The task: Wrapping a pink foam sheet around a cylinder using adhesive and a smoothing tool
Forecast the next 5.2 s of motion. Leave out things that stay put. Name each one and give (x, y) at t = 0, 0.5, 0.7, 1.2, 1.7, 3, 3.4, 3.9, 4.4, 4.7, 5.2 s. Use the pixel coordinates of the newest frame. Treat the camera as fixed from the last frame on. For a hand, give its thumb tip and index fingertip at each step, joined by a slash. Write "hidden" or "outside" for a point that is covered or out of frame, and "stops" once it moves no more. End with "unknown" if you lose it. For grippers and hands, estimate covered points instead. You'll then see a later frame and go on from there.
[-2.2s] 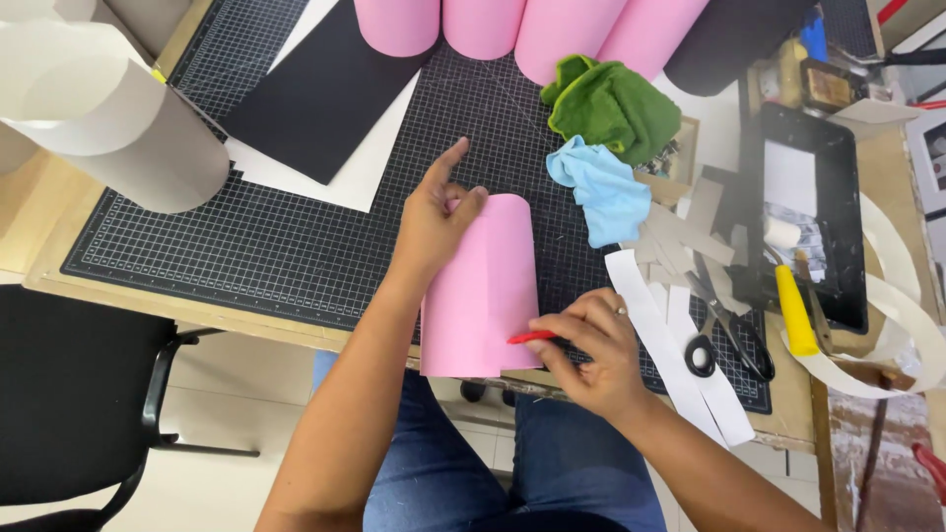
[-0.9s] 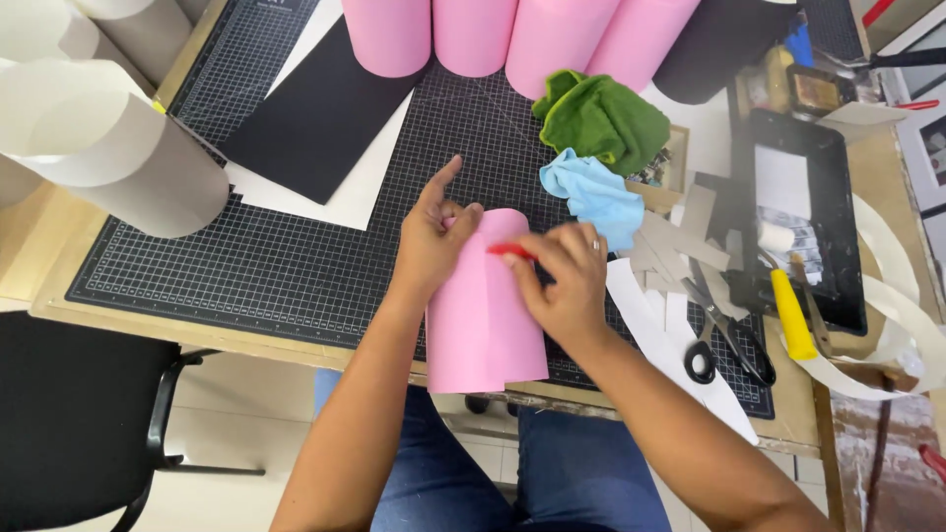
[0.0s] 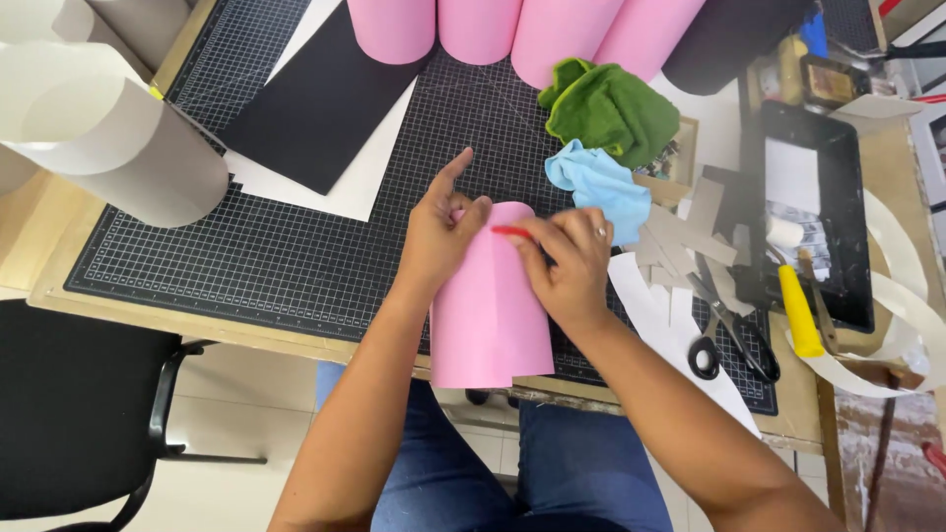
red plastic smoothing tool: (513, 232) (514, 238) (519, 302) (525, 363) (513, 225) (535, 315) (539, 356) (537, 368) (540, 261) (543, 317) (536, 319)
left hand: (480, 204)/(467, 156) (481, 205)/(469, 156) (477, 205)/(463, 158) (486, 199)/(467, 148) (500, 204)/(484, 151) (508, 208)/(493, 157) (507, 207)/(491, 154) (504, 208)/(489, 156) (501, 210)/(489, 158) (498, 211)/(485, 160) (493, 211)/(481, 161)
right hand: (511, 237)/(512, 226) (516, 246)/(516, 232) (529, 306)/(521, 295) (545, 351)/(527, 349) (520, 230)/(517, 219) (544, 318)/(544, 308) (550, 357)/(543, 348) (548, 364)/(544, 358) (529, 266)/(534, 250) (541, 323)/(542, 308) (536, 327)/(536, 311)

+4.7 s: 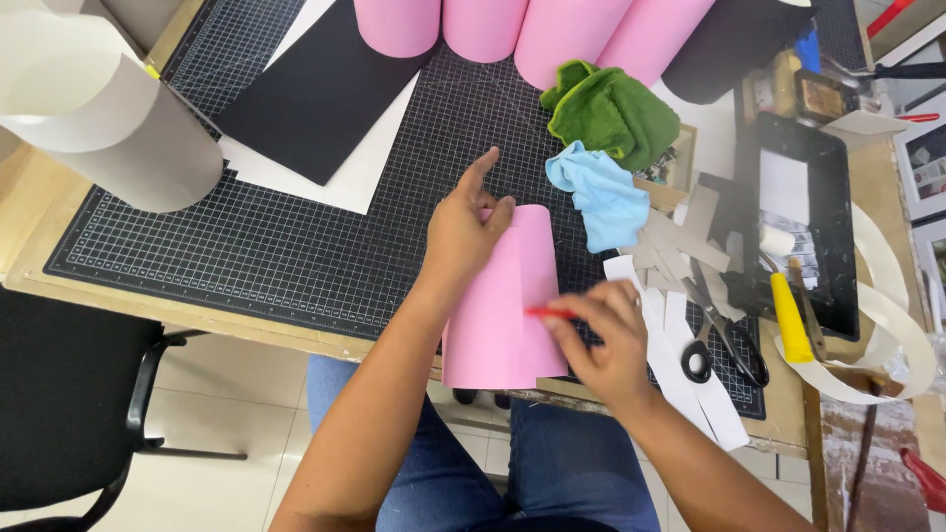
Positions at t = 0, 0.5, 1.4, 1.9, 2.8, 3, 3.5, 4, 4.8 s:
red plastic smoothing tool: (550, 313) (543, 315) (532, 229) (535, 237) (536, 232) (544, 250) (564, 275) (557, 284) (533, 281)
left hand: (505, 206)/(494, 154) (500, 206)/(490, 156) (489, 202)/(480, 153) (489, 202)/(480, 155) (488, 204)/(481, 157) (480, 202)/(471, 157) (474, 202)/(465, 158) (478, 206)/(467, 161) (503, 230)/(480, 178)
right hand: (547, 318)/(549, 304) (542, 322)/(543, 307) (528, 234)/(532, 219) (538, 243)/(538, 230) (538, 239)/(541, 227) (544, 254)/(546, 241) (565, 282)/(565, 273) (558, 283)/(561, 272) (546, 284)/(538, 272)

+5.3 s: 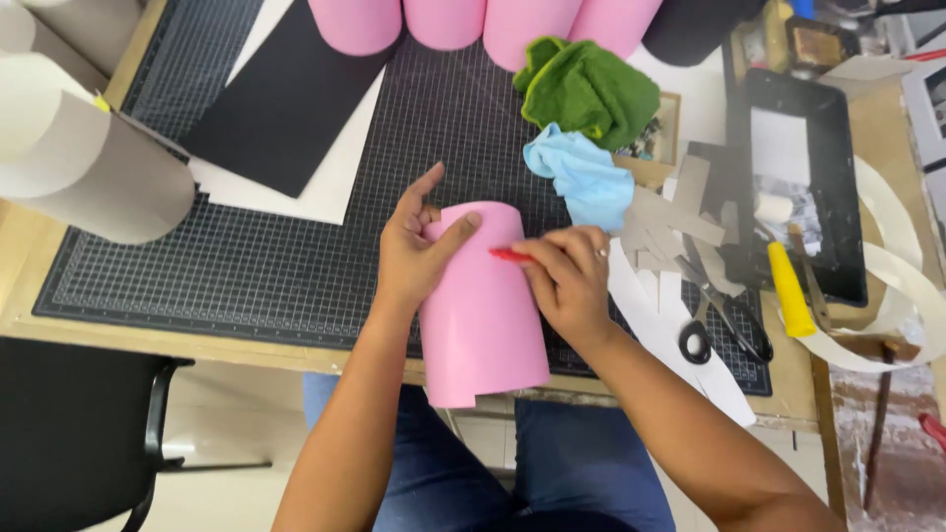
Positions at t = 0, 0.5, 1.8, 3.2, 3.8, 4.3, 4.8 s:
pink foam-wrapped cylinder: (480, 304) (477, 300) (484, 311) (463, 299) (449, 291) stops
red plastic smoothing tool: (511, 256) (522, 341) (530, 322) (437, 278) (432, 281) (470, 322) (495, 292)
left hand: (466, 217)/(433, 171) (473, 217)/(437, 165) (499, 227)/(478, 169) (486, 353)/(477, 330) (471, 343)/(459, 323) (465, 340)/(451, 315) (457, 343)/(444, 318)
right hand: (524, 258)/(516, 243) (531, 344)/(518, 320) (535, 321)/(528, 298) (449, 274)/(439, 270) (441, 278)/(437, 269) (484, 318)/(478, 311) (511, 291)/(498, 280)

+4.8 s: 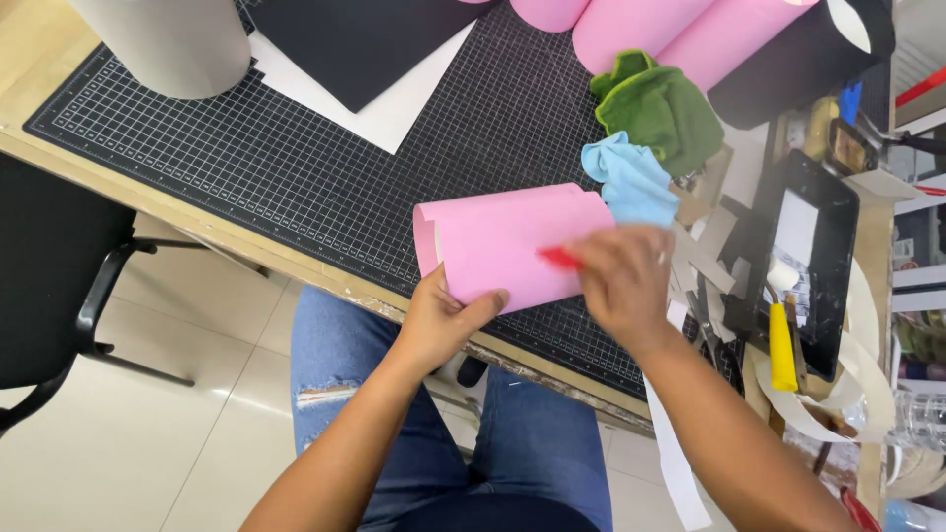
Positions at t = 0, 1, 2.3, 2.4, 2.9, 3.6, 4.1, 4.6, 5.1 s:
pink foam-wrapped cylinder: (513, 247) (513, 248) (509, 238) (507, 234) (505, 237) (508, 244) (515, 250) (513, 258) (483, 235)
red plastic smoothing tool: (560, 259) (564, 206) (499, 281) (492, 274) (495, 280) (479, 236) (480, 268) (554, 288) (478, 267)
left hand: (501, 298)/(492, 271) (501, 303)/(494, 276) (501, 297)/(496, 269) (504, 294)/(495, 264) (498, 295)/(489, 266) (497, 315)/(491, 288) (503, 318)/(493, 283) (500, 329)/(494, 302) (475, 304)/(468, 273)
right hand: (576, 262)/(569, 248) (572, 209)/(567, 199) (516, 282)/(510, 273) (506, 276)/(502, 263) (511, 280)/(504, 269) (494, 233)/(488, 223) (498, 270)/(488, 258) (570, 296)/(565, 281) (501, 271)/(489, 259)

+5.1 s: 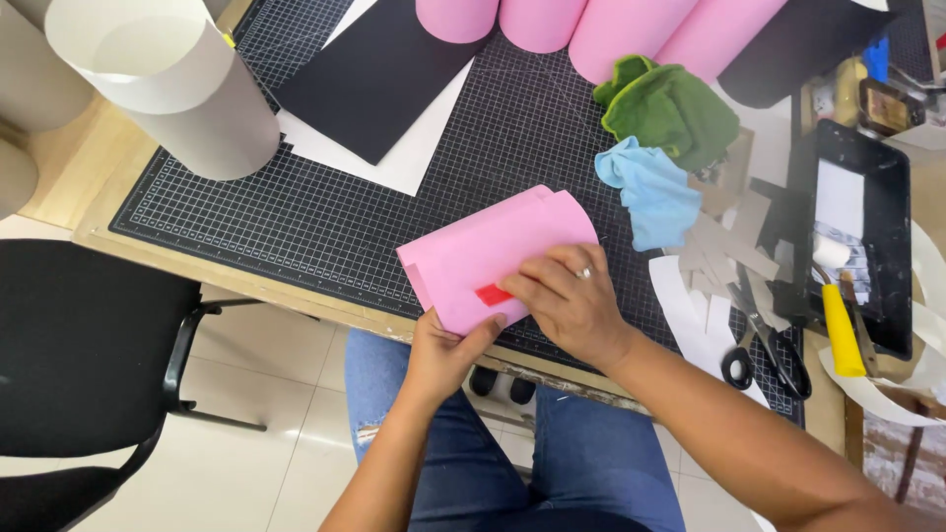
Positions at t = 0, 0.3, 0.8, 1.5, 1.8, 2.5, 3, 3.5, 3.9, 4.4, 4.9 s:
pink foam-wrapped cylinder: (500, 259) (505, 268) (518, 260) (525, 262) (527, 253) (522, 274) (520, 262) (522, 270) (530, 269) (535, 269) (539, 269)
red plastic smoothing tool: (494, 293) (495, 189) (584, 256) (590, 246) (603, 223) (529, 232) (540, 283) (545, 239) (530, 285) (578, 262) (579, 258)
left hand: (501, 325)/(491, 296) (502, 335)/(495, 311) (541, 326)/(533, 303) (551, 326)/(550, 311) (551, 316)/(543, 295) (543, 331)/(536, 308) (535, 321)/(528, 298) (535, 333)/(526, 307) (538, 335)/(533, 306) (565, 331)/(560, 310) (561, 336)/(561, 321)
right hand: (515, 293)/(504, 283) (500, 188)/(490, 179) (577, 264)/(587, 238) (574, 264)/(576, 244) (598, 228)/(603, 207) (542, 228)/(533, 219) (560, 280)/(545, 273) (563, 241)/(548, 230) (554, 286)/(536, 274) (588, 280)/(594, 241) (589, 279)/(593, 248)

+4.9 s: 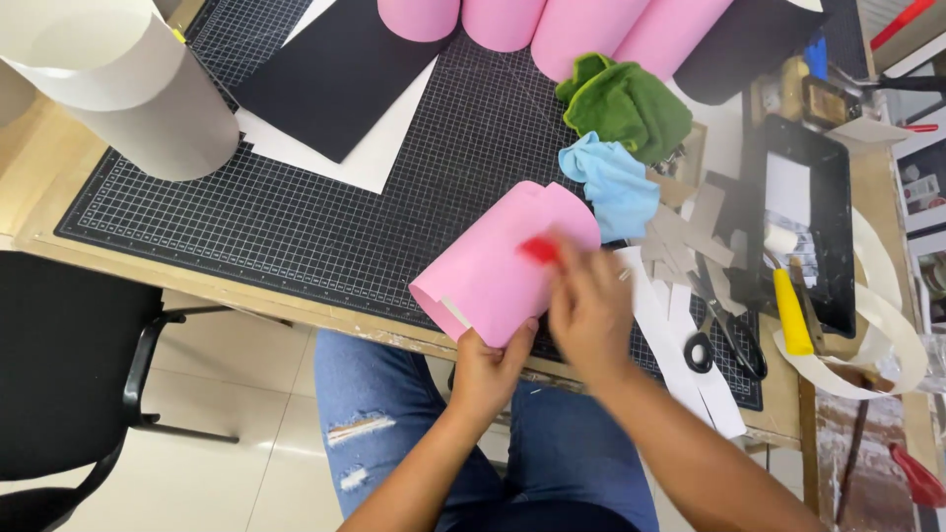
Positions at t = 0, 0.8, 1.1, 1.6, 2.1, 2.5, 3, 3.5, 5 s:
pink foam-wrapped cylinder: (506, 263) (505, 256) (500, 253) (504, 253) (509, 252) (513, 250) (510, 243) (514, 246) (516, 236)
red plastic smoothing tool: (541, 250) (587, 234) (577, 227) (527, 287) (588, 235) (588, 227) (535, 267) (613, 201) (517, 284)
left hand: (529, 328)/(529, 314) (529, 321)/(525, 298) (526, 322)/(520, 300) (525, 325)/(525, 306) (539, 312)/(534, 291) (546, 311)/(541, 290) (524, 321)/(523, 301) (539, 308)/(532, 287) (524, 316)/(531, 314)
right hand: (552, 270)/(555, 239) (585, 246)/(597, 211) (580, 241)/(589, 211) (527, 302)/(530, 273) (587, 248)/(599, 212) (591, 242)/(599, 212) (546, 286)/(545, 255) (614, 212)/(624, 180) (529, 301)/(526, 267)

